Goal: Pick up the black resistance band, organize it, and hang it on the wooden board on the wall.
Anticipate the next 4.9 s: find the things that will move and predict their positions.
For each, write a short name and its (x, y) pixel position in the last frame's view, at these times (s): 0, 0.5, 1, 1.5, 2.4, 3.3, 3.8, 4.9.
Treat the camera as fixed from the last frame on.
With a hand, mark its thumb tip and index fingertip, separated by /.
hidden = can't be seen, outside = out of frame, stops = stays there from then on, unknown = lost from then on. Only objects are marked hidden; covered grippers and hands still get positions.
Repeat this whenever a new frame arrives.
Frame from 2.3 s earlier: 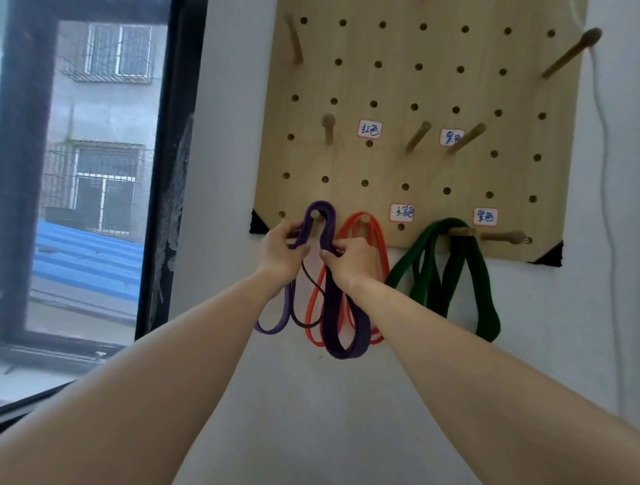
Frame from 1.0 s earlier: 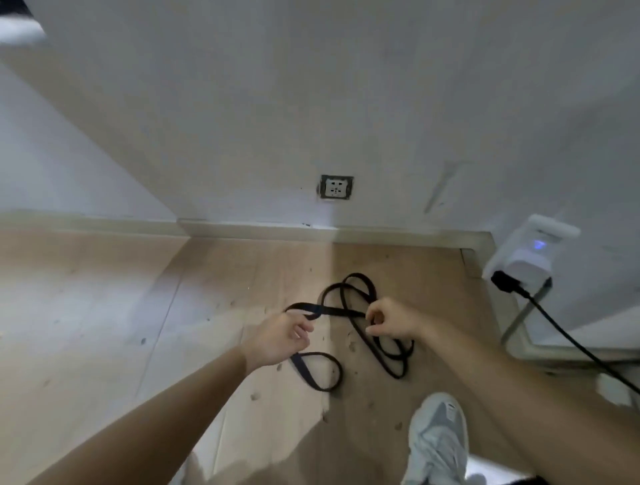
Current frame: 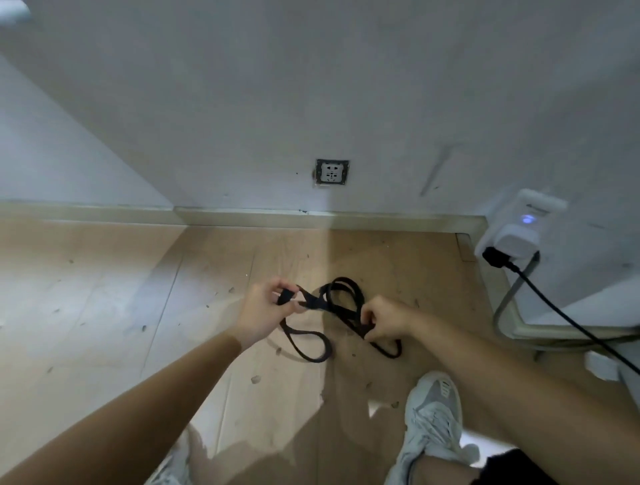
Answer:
black resistance band: (335, 310) (284, 351) (260, 288) (209, 295) (247, 288) (194, 285) (243, 274) (230, 254)
left hand: (297, 305)/(296, 293) (253, 200)/(267, 179) (189, 17)/outside (229, 101)/(239, 70) (230, 94)/(237, 106) (237, 138)/(233, 108) (287, 167)/(289, 140) (289, 129)/(286, 133)
right hand: (365, 339)/(363, 326) (366, 266)/(370, 255) (242, 141)/(253, 129) (259, 149)/(259, 146) (288, 135)/(287, 139) (274, 156)/(281, 137) (263, 53)/(244, 30) (309, 82)/(305, 103)

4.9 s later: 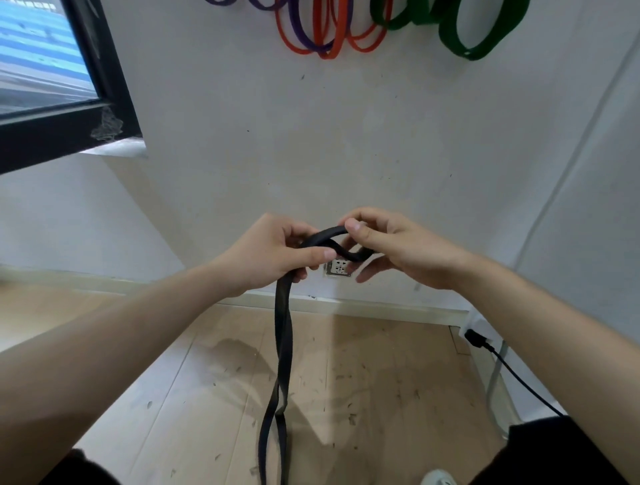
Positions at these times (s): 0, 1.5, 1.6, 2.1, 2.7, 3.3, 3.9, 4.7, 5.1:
black resistance band: (284, 330) (329, 279) (326, 278) (309, 295) (332, 288) (388, 241) (363, 227) (313, 272) (313, 257)
left hand: (331, 252)/(328, 254) (349, 253)/(360, 235) (351, 248)/(359, 230) (340, 236)/(350, 221) (346, 269)/(348, 252) (361, 276)/(369, 261) (352, 250)/(361, 243) (332, 222)/(343, 195) (322, 241)/(323, 229)
right hand: (346, 230)/(339, 236) (461, 184)/(463, 172) (460, 190)/(461, 178) (383, 243)/(374, 207) (355, 232)/(354, 231) (429, 157)/(424, 165) (452, 164)/(448, 172) (333, 235)/(331, 212) (344, 202)/(339, 187)

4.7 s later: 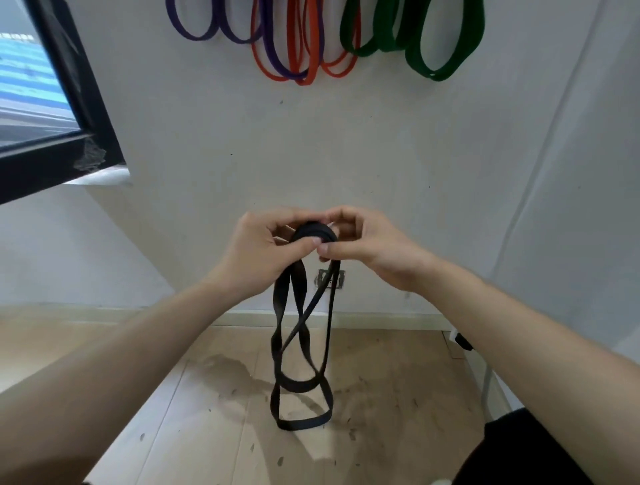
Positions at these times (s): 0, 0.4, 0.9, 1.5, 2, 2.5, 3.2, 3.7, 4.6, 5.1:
black resistance band: (300, 290) (300, 276) (291, 259) (290, 292) (319, 249) (334, 220) (330, 253) (352, 266) (333, 265) (345, 238)
left hand: (316, 241)/(325, 215) (307, 260)/(307, 247) (308, 228)/(316, 212) (318, 249)/(325, 220) (326, 277)/(322, 263) (315, 248)/(324, 219) (309, 244)/(311, 233) (311, 257)/(313, 253) (328, 275)/(344, 239) (324, 259)/(327, 232)
right hand: (318, 253)/(315, 231) (325, 221)/(319, 208) (375, 204)/(367, 195) (333, 234)/(329, 235) (357, 195)/(354, 199) (380, 205)/(375, 207) (350, 250)/(345, 236) (368, 214)/(359, 214) (369, 214)/(358, 209) (375, 241)/(361, 228)

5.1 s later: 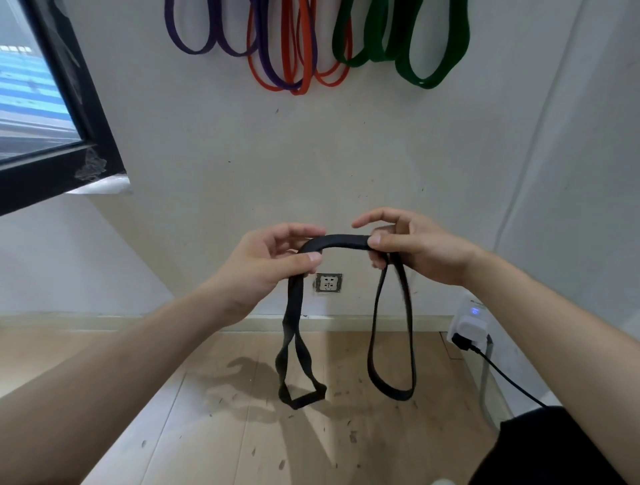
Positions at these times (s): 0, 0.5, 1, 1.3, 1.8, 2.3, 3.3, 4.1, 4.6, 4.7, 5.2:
black resistance band: (340, 241) (306, 313) (321, 259) (329, 254) (331, 251) (326, 244) (317, 261) (337, 248) (336, 254) (334, 254) (337, 242)
left hand: (321, 261)/(323, 236) (323, 273)/(326, 242) (328, 280)/(328, 253) (316, 272)/(326, 252) (309, 254)/(319, 249) (306, 255)/(318, 247) (319, 287)/(314, 245) (291, 261)/(309, 250) (318, 286)/(319, 262) (329, 295)/(331, 264) (316, 263)/(331, 271)
right hand: (369, 243)/(356, 231) (326, 261)/(322, 249) (346, 235)/(338, 234) (354, 254)/(343, 250) (353, 245)/(341, 246) (354, 249)/(342, 245) (321, 271)/(315, 259) (350, 234)/(350, 230) (351, 236)/(348, 234) (346, 239)/(343, 236) (365, 229)/(357, 226)

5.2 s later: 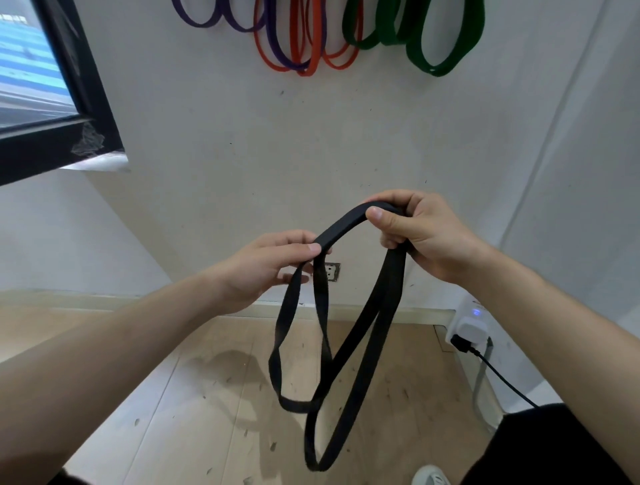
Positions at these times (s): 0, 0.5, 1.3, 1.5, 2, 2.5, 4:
black resistance band: (340, 228) (336, 244) (337, 217) (338, 221) (339, 248) (343, 279) (407, 285)
left hand: (318, 248)/(332, 257) (316, 244)/(327, 232) (305, 266)/(305, 250) (295, 245)/(300, 218) (300, 226)/(312, 214) (308, 251)/(306, 225) (269, 258)/(279, 244)
right hand: (369, 215)/(360, 212) (358, 272)/(352, 250) (377, 195)/(367, 187) (386, 221)/(375, 213) (355, 290)/(337, 282) (313, 243)/(307, 237) (385, 226)/(387, 233)

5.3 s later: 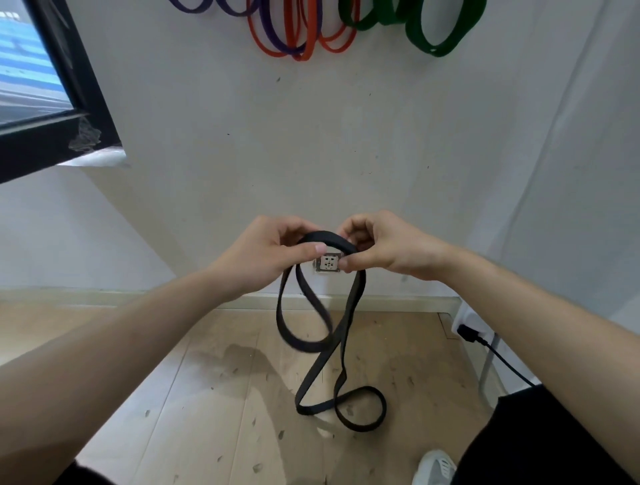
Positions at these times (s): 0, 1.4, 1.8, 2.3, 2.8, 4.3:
black resistance band: (352, 305) (337, 262) (315, 210) (309, 194) (320, 213) (328, 278)
left hand: (322, 247)/(329, 241) (316, 218)/(312, 216) (285, 196)/(283, 198) (291, 226)/(294, 220) (333, 260)/(328, 232) (327, 257)/(327, 256)
right hand: (341, 267)/(338, 248) (316, 241)/(318, 229) (316, 240)/(311, 230) (324, 202)/(312, 179) (342, 200)/(337, 181) (375, 260)/(367, 230)

